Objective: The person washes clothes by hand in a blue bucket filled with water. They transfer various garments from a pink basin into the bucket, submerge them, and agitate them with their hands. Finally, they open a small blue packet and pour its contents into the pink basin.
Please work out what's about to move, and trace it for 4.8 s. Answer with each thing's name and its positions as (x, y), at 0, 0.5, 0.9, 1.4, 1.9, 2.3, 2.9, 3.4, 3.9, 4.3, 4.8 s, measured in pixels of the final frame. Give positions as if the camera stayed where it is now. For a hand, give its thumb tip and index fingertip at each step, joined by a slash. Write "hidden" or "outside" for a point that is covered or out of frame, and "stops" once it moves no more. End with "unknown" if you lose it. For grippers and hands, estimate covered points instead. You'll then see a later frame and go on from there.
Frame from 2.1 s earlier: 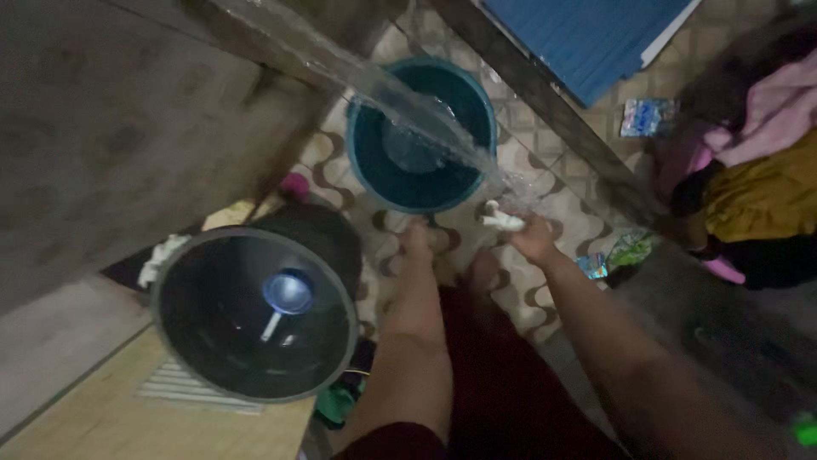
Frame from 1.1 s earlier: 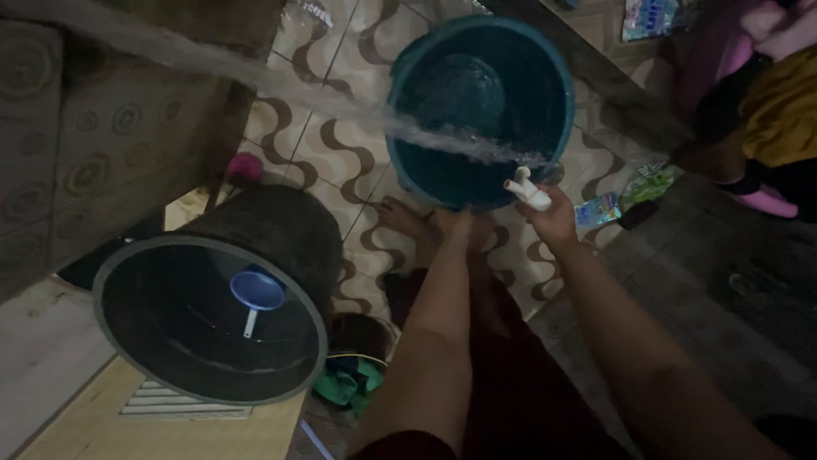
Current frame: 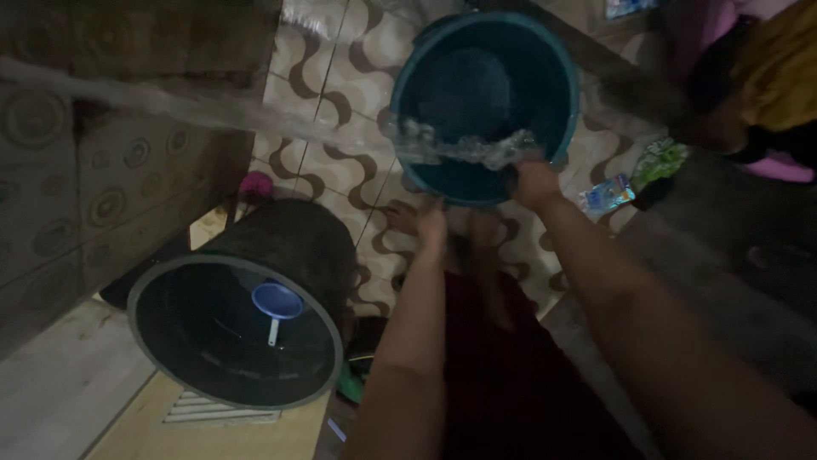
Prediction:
teal plastic bucket: (485, 109) (448, 134) stops
white plastic faucet: (517, 151) (443, 76) (443, 76) (443, 76) (443, 76) (390, 138) (287, 259) (195, 333) hidden hidden hidden
mustard yellow garment: (779, 70) (779, 70) (779, 70) (779, 70) (779, 70) (779, 70) (779, 70) (779, 70) (779, 70) (779, 70) (729, 69)
left hand: (437, 192)/(425, 190) (477, 183)/(479, 180) (474, 145)/(472, 147) (429, 130)/(428, 124) (441, 95)/(433, 79) (435, 100)/(430, 88) (276, 279)/(268, 265) (225, 358)/(218, 348) (300, 277)/(294, 257) (479, 213)/(480, 189) (576, 147)/(570, 128)
right hand: (512, 180)/(510, 167) (573, 186)/(576, 178) (565, 168)/(561, 159) (452, 130)/(452, 120) (433, 101)/(435, 93) (435, 106)/(437, 95) (284, 284)/(274, 265) (202, 355)/(179, 348) (292, 293)/(271, 284) (517, 230)/(524, 207) (660, 89)/(682, 76)

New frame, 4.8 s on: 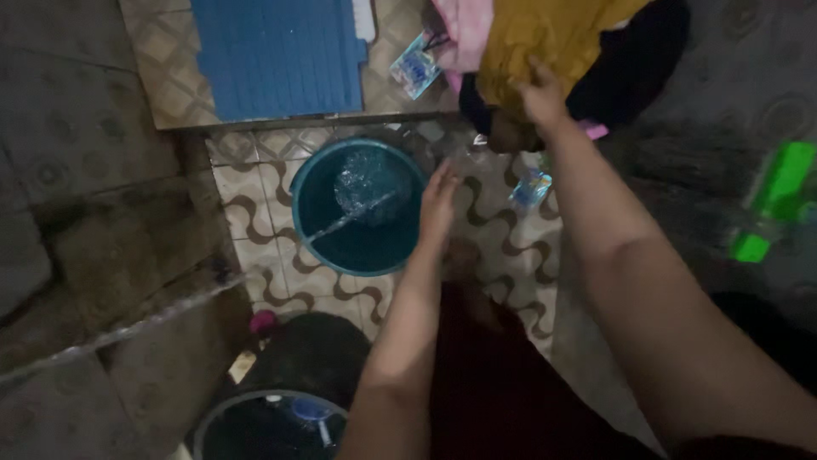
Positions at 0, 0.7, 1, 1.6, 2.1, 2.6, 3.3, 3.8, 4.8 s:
mustard yellow garment: (543, 51) (358, 241) (351, 212) (351, 212) hidden hidden hidden hidden hidden
light pink garment: (466, 32) (466, 32) (466, 32) (473, 143) (430, 163) (435, 141) (377, 207) stops
dark brown garment: hidden hidden hidden hidden (403, 117) (400, 126) (417, 127) (415, 176) (335, 189)
long black garment: hidden hidden hidden hidden hidden hidden (453, 153) (453, 153) (431, 169)
left hand: (454, 180)/(449, 164) (376, 230)/(369, 219) (411, 201)/(405, 188) (397, 184)/(424, 179) (359, 250)/(350, 241) (413, 177)/(388, 166) (345, 241)/(351, 241) (338, 249)/(353, 239) (368, 252)/(356, 255)
right hand: (518, 86)/(533, 65) (422, 202)/(425, 174) (561, 67)/(605, 29) (458, 235)/(459, 195) (453, 169)/(465, 133) (450, 131)/(459, 111) (398, 113)/(411, 78) (408, 252)/(410, 221) (385, 223)/(370, 209)

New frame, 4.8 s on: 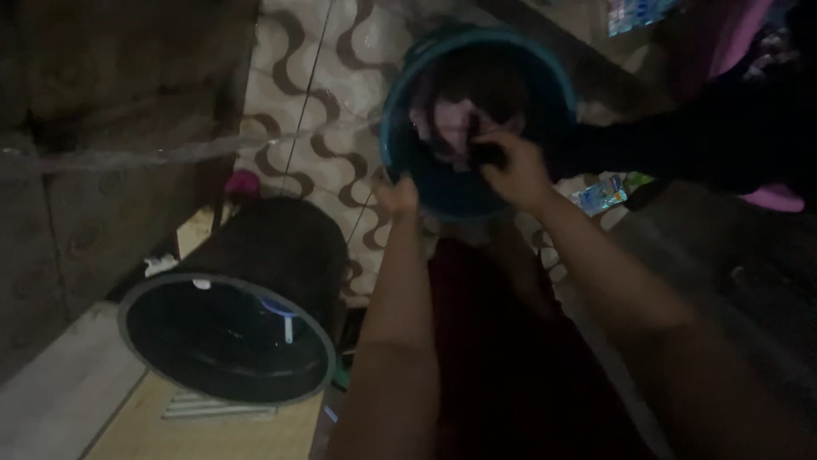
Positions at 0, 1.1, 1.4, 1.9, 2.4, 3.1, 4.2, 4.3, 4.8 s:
long black garment: (625, 147) (568, 105) (545, 127) (463, 176) (406, 143) (390, 122) stops
pink plastic basin: (772, 96) (772, 96) (772, 96) (772, 96) (772, 96) (783, 99) (652, 92) (656, 91) (674, 96)
light brown garment: hidden hidden hidden hidden hidden (717, 152) (507, 37) stops
left hand: (405, 175)/(385, 170) (378, 183)/(335, 174) (446, 184)/(465, 177) (387, 197)/(384, 196) (348, 186)/(347, 169) (642, 161)/(620, 136) (506, 41)/(486, 24) (512, 43)/(492, 19) (521, 87)/(496, 42)
right hand: (487, 169)/(478, 141) (517, 147)/(538, 105) (451, 238)/(462, 227) (503, 212)/(500, 181) (451, 186)/(459, 133) (755, 179)/(768, 184) (518, 147)/(492, 138) (517, 144)/(492, 134) (543, 175)/(502, 171)

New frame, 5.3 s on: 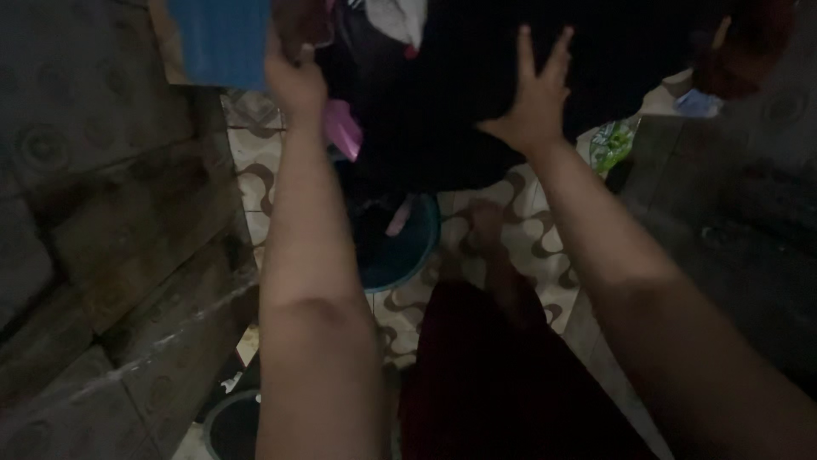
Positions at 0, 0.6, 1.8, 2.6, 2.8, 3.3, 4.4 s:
long black garment: (373, 230) (373, 230) (306, 264) (259, 319) (225, 337) (225, 337) hidden
pink plastic basin: (479, 57) (480, 65) (489, 39) stops
bunch of black, white and red clothes: hidden hidden (487, 74) (487, 74) (477, 45) (423, 180) (347, 175)
light brown garment: (300, 26) (324, 91) hidden (307, 170) stops
left hand: (308, 42)/(280, 9) (340, 123)/(316, 103) (337, 291)/(311, 284) (304, 259)/(315, 243) (316, 235)/(323, 219) (304, 246)/(337, 214) (370, 226)/(342, 198)
right hand: (477, 124)/(524, 30) (582, 86)/(617, 56) (361, 158)/(338, 150) (345, 142)/(345, 96) (394, 91)/(397, 36) (449, 221)/(453, 204) (373, 204)/(345, 187)

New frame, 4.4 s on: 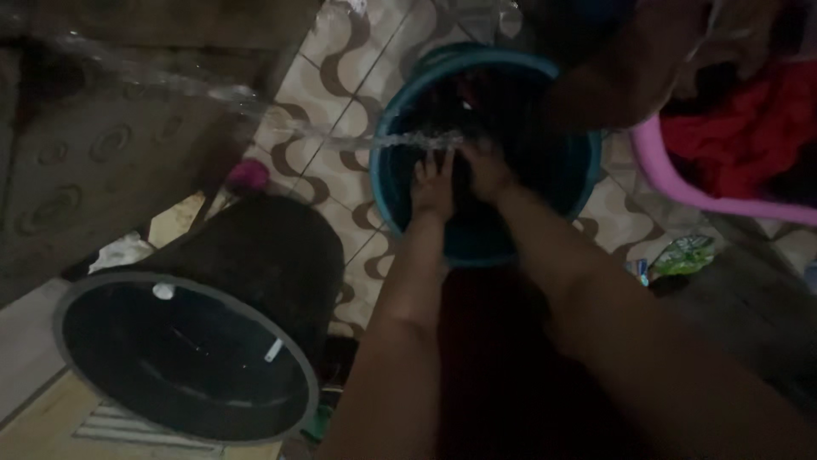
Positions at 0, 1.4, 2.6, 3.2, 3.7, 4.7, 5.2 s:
bunch of black, white and red clothes: (472, 128) (453, 138) (453, 138) hidden hidden hidden hidden
light brown garment: (625, 70) (523, 215) (486, 208) stops
bunch of navy clothes with pink piece: hidden (678, 52) (678, 52) outside (671, 152) (619, 132) (619, 132)
left hand: (455, 198)/(448, 148) (433, 245)/(429, 213) (508, 170)/(495, 143) outside/(724, 93) (605, 144)/(601, 113) (736, 108)/(691, 68) (721, 49)/(693, 50)
right hand: (468, 176)/(454, 139) (555, 223)/(558, 173) (728, 47)/(751, 24) outside (793, 254)/outside outside outside

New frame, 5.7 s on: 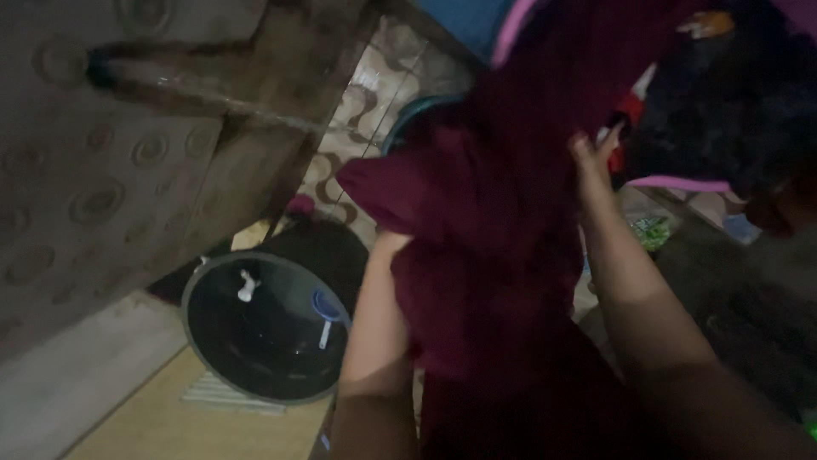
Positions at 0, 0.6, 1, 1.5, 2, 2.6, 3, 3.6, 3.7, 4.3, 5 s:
maroon garment: (498, 192) (403, 216) (435, 163) (459, 151) (454, 138) (453, 138) (453, 138) (453, 138) (453, 138) hidden hidden
bunch of navy clothes with pink piece: (561, 112) (561, 112) (561, 112) (561, 112) (561, 112) (618, 78) (743, 83) (694, 111) (684, 117) (519, 131) (522, 127)
left hand: (408, 187)/(418, 179) (425, 216)/(421, 205) (445, 227)/(421, 185) (439, 194)/(439, 156) (459, 172)/(439, 150) (513, 109)/(501, 110) (603, 77)/(595, 107) (615, 102)/(638, 52) (594, 132)/(629, 74) (438, 187)/(431, 180) (471, 206)/(433, 164)
right hand: (578, 134)/(583, 115) (466, 320)/(455, 278) (467, 210)/(469, 160) (476, 179)/(466, 167) (489, 144)/(496, 117) (653, 102)/(682, 70) outside (742, 165)/(687, 133) (711, 146)/(660, 115) (507, 205)/(500, 163) (553, 126)/(564, 57)

